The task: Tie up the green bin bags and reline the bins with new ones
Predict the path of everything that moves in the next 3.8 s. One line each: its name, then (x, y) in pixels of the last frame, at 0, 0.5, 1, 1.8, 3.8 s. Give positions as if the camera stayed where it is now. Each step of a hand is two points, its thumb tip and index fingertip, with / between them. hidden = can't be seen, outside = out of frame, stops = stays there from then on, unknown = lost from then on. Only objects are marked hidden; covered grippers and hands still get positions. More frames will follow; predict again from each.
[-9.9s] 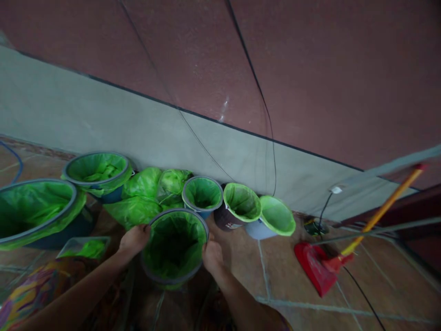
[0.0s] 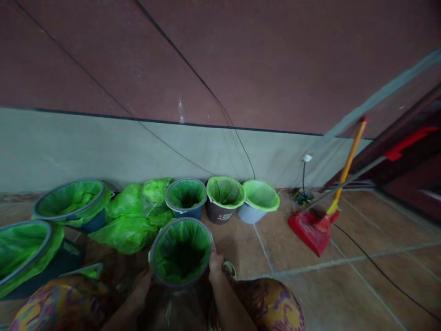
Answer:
left hand: (157, 265)/(160, 276) (156, 266)/(160, 268) (172, 287)/(172, 285) (170, 272)/(169, 280) (153, 278)/(150, 270)

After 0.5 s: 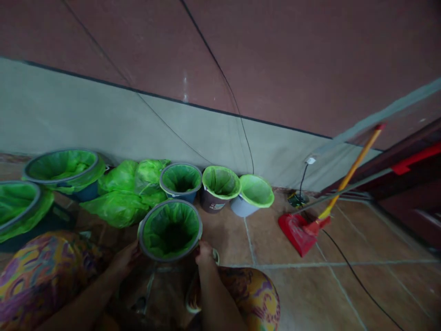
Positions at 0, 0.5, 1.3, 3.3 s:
green bin bag: (171, 230) (170, 230) (168, 231) (162, 236)
dark round waste bin: (171, 242) (171, 244) (170, 243) (164, 248)
grey bin rim ring: (170, 230) (170, 231) (168, 231) (162, 236)
left hand: (140, 242)/(143, 245) (153, 263)/(154, 262) (153, 249)/(152, 256) (136, 252)/(135, 245)

